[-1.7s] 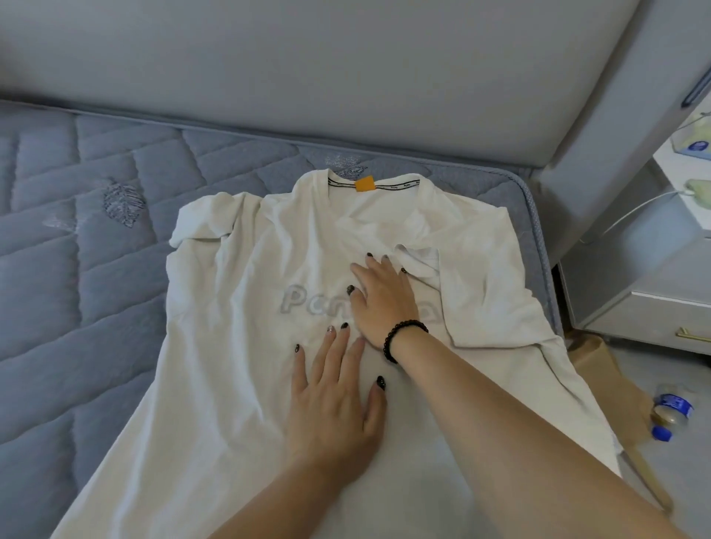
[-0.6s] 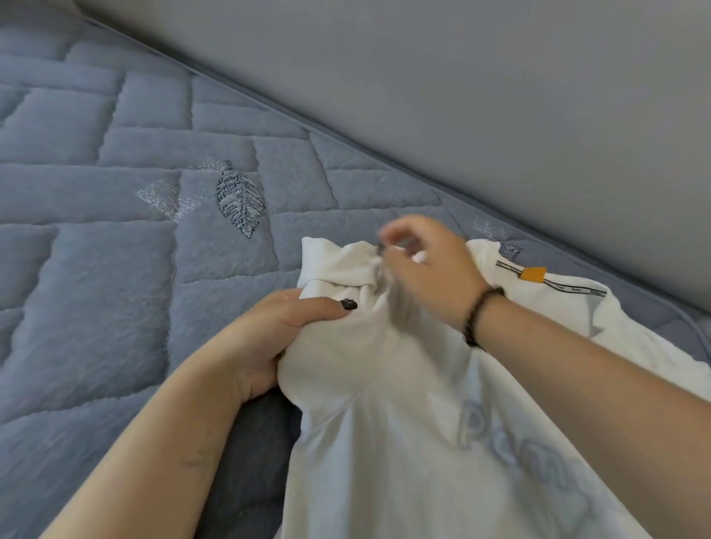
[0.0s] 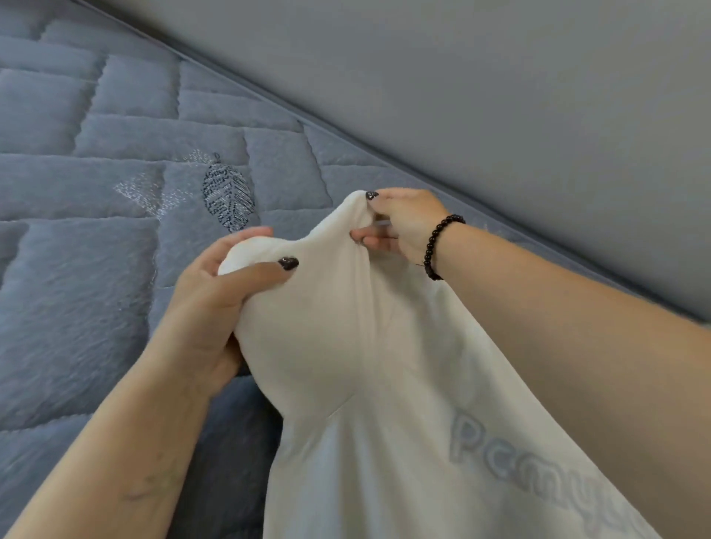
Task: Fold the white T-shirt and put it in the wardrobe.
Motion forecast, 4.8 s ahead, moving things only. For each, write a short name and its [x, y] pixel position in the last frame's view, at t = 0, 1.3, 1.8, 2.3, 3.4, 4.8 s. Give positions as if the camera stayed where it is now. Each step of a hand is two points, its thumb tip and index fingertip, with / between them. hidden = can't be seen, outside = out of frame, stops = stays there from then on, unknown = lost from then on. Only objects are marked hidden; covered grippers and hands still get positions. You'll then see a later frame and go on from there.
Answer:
white T-shirt: [422, 422] [531, 490] [508, 466] [565, 523] outside outside
left hand: [296, 272]/[279, 229] [440, 284]/[429, 261] [468, 271]/[458, 259] [489, 314]/[467, 310] unknown
right hand: [369, 201]/[362, 200] [466, 409]/[484, 355] [659, 322]/[667, 276] [685, 365]/[694, 367] unknown

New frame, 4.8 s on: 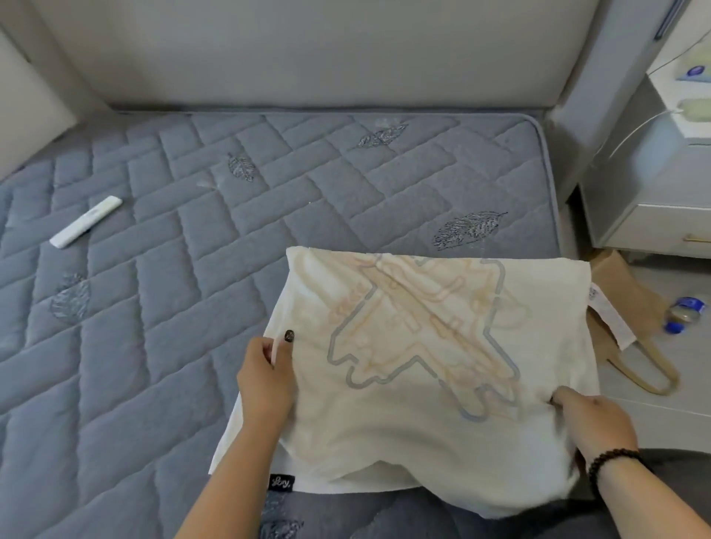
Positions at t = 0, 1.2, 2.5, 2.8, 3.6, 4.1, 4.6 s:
white T-shirt: [428, 372] [435, 394] [436, 352] [430, 350] [403, 382] [395, 394] [398, 409]
left hand: [282, 334]/[280, 357] [266, 405]/[250, 418] [577, 305]/[564, 300] [596, 280]/[591, 284] [327, 287]/[331, 298] [301, 333]/[305, 353] [312, 363]/[299, 383]
right hand: [552, 398]/[557, 422] [548, 447]/[569, 477] [574, 420]/[588, 416] [641, 436]/[656, 441] [341, 429]/[343, 425] [464, 451]/[462, 425] [491, 495]/[510, 507]

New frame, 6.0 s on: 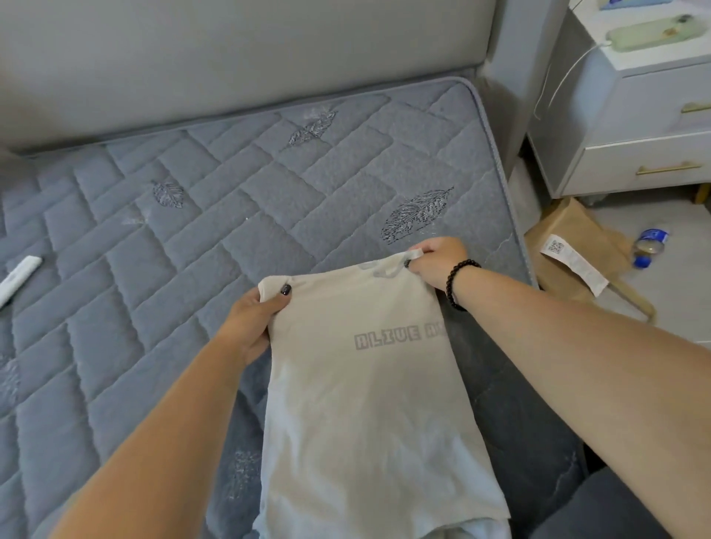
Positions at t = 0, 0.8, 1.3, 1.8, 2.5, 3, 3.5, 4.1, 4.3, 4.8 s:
white T-shirt: [367, 400] [359, 497] [358, 516] [365, 501] [362, 487] [362, 487] [364, 502] [437, 473] [578, 379] hidden
left hand: [292, 294]/[294, 290] outside [240, 439]/[245, 450] [248, 442]/[260, 470] [287, 417]/[266, 386] [359, 489]/[336, 425] [320, 476]/[271, 438] [351, 439]/[332, 440] [448, 355]/[437, 372] outside
right hand: [407, 264]/[402, 256] [500, 528]/outside [477, 422]/[483, 442] [463, 457]/[486, 459] [442, 392]/[436, 355] [380, 498]/[383, 412] [416, 464]/[452, 381] [496, 431]/[495, 414] [618, 353]/[620, 335] unknown

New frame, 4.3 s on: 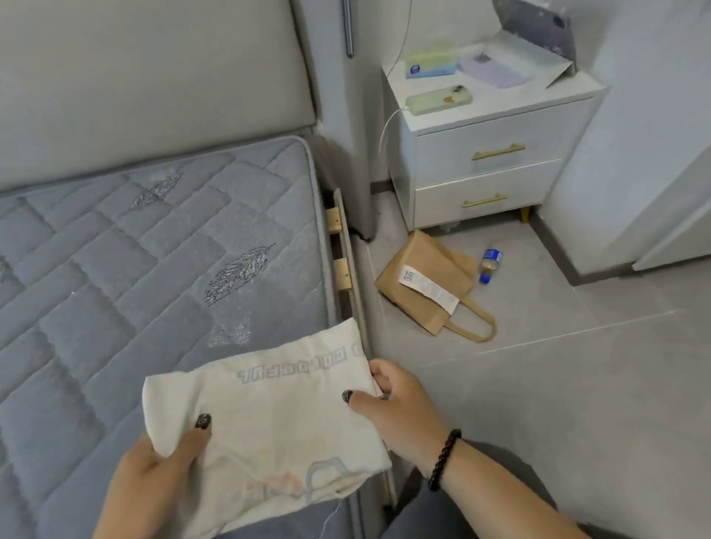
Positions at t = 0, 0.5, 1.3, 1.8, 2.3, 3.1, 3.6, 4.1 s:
white T-shirt: [272, 433] outside hidden hidden hidden hidden hidden hidden
left hand: [210, 419]/[201, 437] [690, 141]/[703, 136] unknown
right hand: [346, 394]/[348, 376] outside unknown

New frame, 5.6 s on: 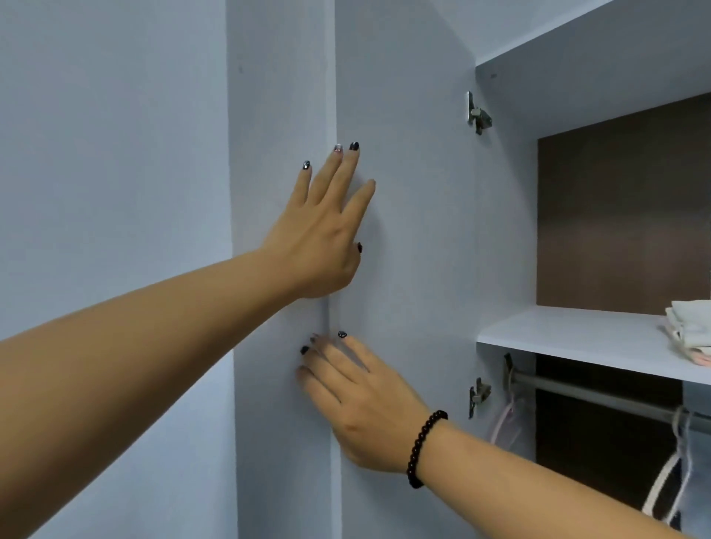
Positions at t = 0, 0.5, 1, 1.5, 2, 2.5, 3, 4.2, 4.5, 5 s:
white wardrobe door: [405, 267] [429, 243] [488, 287] [637, 287] [638, 292] [606, 267] [586, 286] [611, 307] stops
left hand: [356, 236]/[368, 173] [387, 245]/[399, 191] [488, 213]/[436, 158] outside/[662, 148] outside [696, 389]/[710, 259] [688, 375]/[696, 273] unknown
right hand: [341, 401]/[315, 370] [380, 393]/[350, 373] [481, 418]/[441, 394] outside/[687, 410] outside outside outside unknown

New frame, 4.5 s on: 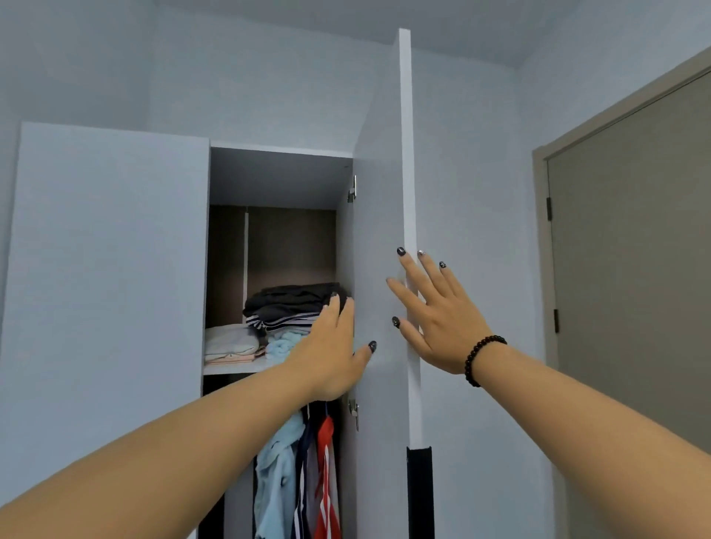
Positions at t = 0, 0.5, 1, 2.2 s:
white wardrobe door with black handle: [387, 322] [380, 309] [338, 314] [339, 329]
left hand: [371, 341]/[348, 293] [414, 428]/[373, 383] [277, 402]/[279, 375] [212, 371]/[177, 323]
right hand: [396, 316]/[392, 277] [368, 319]/[369, 271] [260, 329]/[239, 315] [200, 338]/[213, 311]

